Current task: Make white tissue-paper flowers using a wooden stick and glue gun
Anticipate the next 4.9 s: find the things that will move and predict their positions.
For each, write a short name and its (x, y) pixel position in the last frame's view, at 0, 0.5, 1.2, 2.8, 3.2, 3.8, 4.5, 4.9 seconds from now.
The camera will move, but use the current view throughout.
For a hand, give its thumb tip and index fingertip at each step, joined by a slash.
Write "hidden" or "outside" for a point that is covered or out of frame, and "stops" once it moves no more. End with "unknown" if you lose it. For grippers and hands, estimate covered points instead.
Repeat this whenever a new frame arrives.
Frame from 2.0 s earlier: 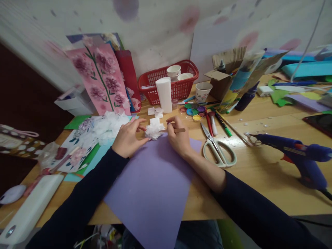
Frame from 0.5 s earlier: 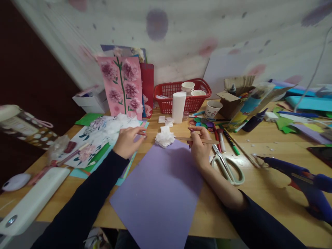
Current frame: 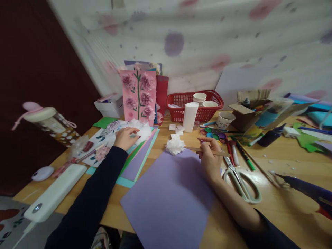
wooden stick: (209, 151) (209, 152) (206, 153) hidden hidden (202, 168) (203, 166) (204, 165)
white tissue square: hidden hidden hidden (169, 162) (171, 161) (175, 169) (175, 167) (176, 167)
left hand: (138, 135)/(138, 133) (139, 132)/(140, 132) (142, 133)/(142, 132) (173, 158)/(174, 158) (173, 157)/(170, 155) (178, 168)/(177, 163) (177, 164)/(177, 161) (178, 169)/(177, 159)

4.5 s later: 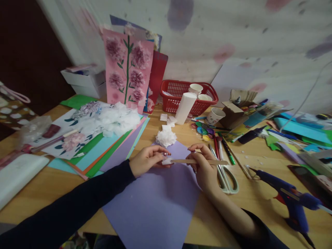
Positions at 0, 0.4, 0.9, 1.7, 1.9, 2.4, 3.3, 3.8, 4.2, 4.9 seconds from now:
wooden stick: (197, 162) (198, 161) (196, 164) (195, 162) (196, 158) (198, 151) (195, 149) (192, 148) (191, 146) (192, 145)
white tissue square: (167, 161) (169, 161) (169, 162) (165, 157) (164, 149) (176, 142) hidden hidden hidden hidden
left hand: (171, 158)/(169, 155) (170, 164)/(169, 153) (172, 164)/(170, 153) (170, 156)/(165, 146) (168, 150)/(161, 138) (174, 140)/(183, 124) (173, 136)/(184, 125) (157, 154)/(158, 137) (156, 155)/(157, 132) (157, 155)/(158, 134)
right hand: (192, 152)/(191, 151) (193, 151)/(193, 150) (188, 154)/(186, 153) (190, 154)/(186, 152) (193, 150)/(189, 147) (199, 139)/(194, 151) (193, 138)/(189, 149) (191, 137)/(187, 149) (191, 134)/(186, 146) (192, 133)/(185, 144)

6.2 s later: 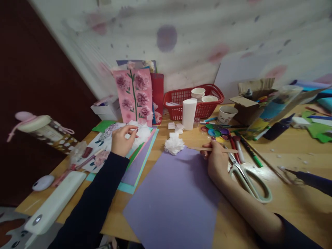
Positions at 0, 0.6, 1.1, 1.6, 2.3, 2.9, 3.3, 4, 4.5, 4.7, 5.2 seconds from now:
wooden stick: (212, 149) (209, 150) (210, 150) (211, 159) (204, 154) (199, 153) (197, 153) (196, 150) (199, 149) (197, 149) (198, 146)
white tissue square: hidden hidden (124, 133) (181, 156) (182, 151) (178, 151) hidden hidden hidden hidden hidden
right hand: (212, 140)/(204, 147) (209, 139)/(203, 148) (210, 139)/(203, 148) (210, 144)/(201, 158) (203, 142)/(198, 155) (196, 142)/(193, 154) (192, 142)/(191, 154) (193, 138)/(190, 150) (200, 137)/(195, 149) (193, 137)/(191, 148) (196, 135)/(189, 147)

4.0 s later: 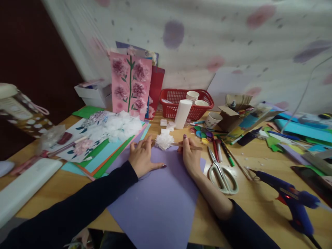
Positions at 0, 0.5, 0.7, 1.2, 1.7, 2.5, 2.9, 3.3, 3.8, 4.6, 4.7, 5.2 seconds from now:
wooden stick: (186, 147) (190, 146) (188, 146) (189, 144) (190, 143) (192, 142) (195, 142) (200, 144) (203, 143) (194, 149) (193, 148) (192, 148)
white tissue square: hidden hidden hidden hidden hidden hidden hidden hidden (141, 114) (178, 148) (178, 149) (182, 149)
left hand: (165, 164)/(153, 136) (165, 163)/(154, 138) (165, 164)/(154, 138) (164, 164)/(155, 138) (162, 163)/(156, 137) (163, 164)/(157, 139) (165, 164)/(157, 140) (124, 122)/(129, 115) (137, 119)/(142, 110) (172, 149)/(173, 136) (172, 147)/(175, 135) (163, 163)/(159, 137)
right hand: (185, 136)/(181, 146) (192, 135)/(186, 146) (186, 135)/(182, 145) (189, 133)/(180, 144) (192, 133)/(180, 142) (192, 133)/(183, 143) (204, 131)/(193, 142) (204, 134)/(193, 144) (205, 137)/(196, 143) (199, 140)/(188, 153) (196, 140)/(186, 151) (195, 139)/(186, 149)

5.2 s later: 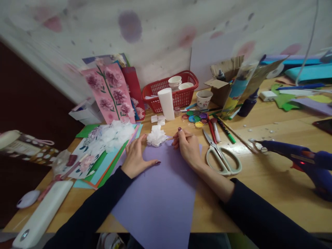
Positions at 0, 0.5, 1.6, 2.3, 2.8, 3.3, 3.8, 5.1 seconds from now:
wooden stick: (178, 138) (175, 139) (178, 137) (176, 139) (186, 137) (183, 136) stops
right hand: (178, 128)/(174, 140) (173, 130)/(171, 141) (180, 126)/(173, 138) (177, 128)/(171, 140) (187, 128)/(181, 139) (183, 128)/(180, 138) stops

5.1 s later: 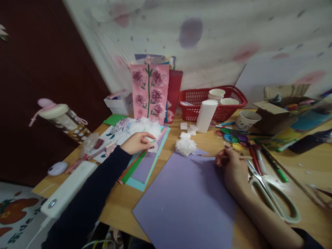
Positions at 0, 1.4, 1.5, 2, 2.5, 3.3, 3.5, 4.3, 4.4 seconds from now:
wooden stick: (223, 156) (229, 157) (229, 158) (230, 158) (226, 154) (196, 159) (193, 159) (186, 157) (185, 156)
white tissue square: hidden hidden hidden (145, 138) (171, 151) (181, 153) (180, 153) hidden hidden
left hand: (153, 147)/(155, 141) (127, 138)/(125, 136) (126, 138)/(125, 137) (142, 138)/(142, 133) (168, 155)/(167, 151) (178, 151)/(178, 151) (177, 156)/(174, 147) (178, 164)/(174, 139) (178, 164)/(174, 139)

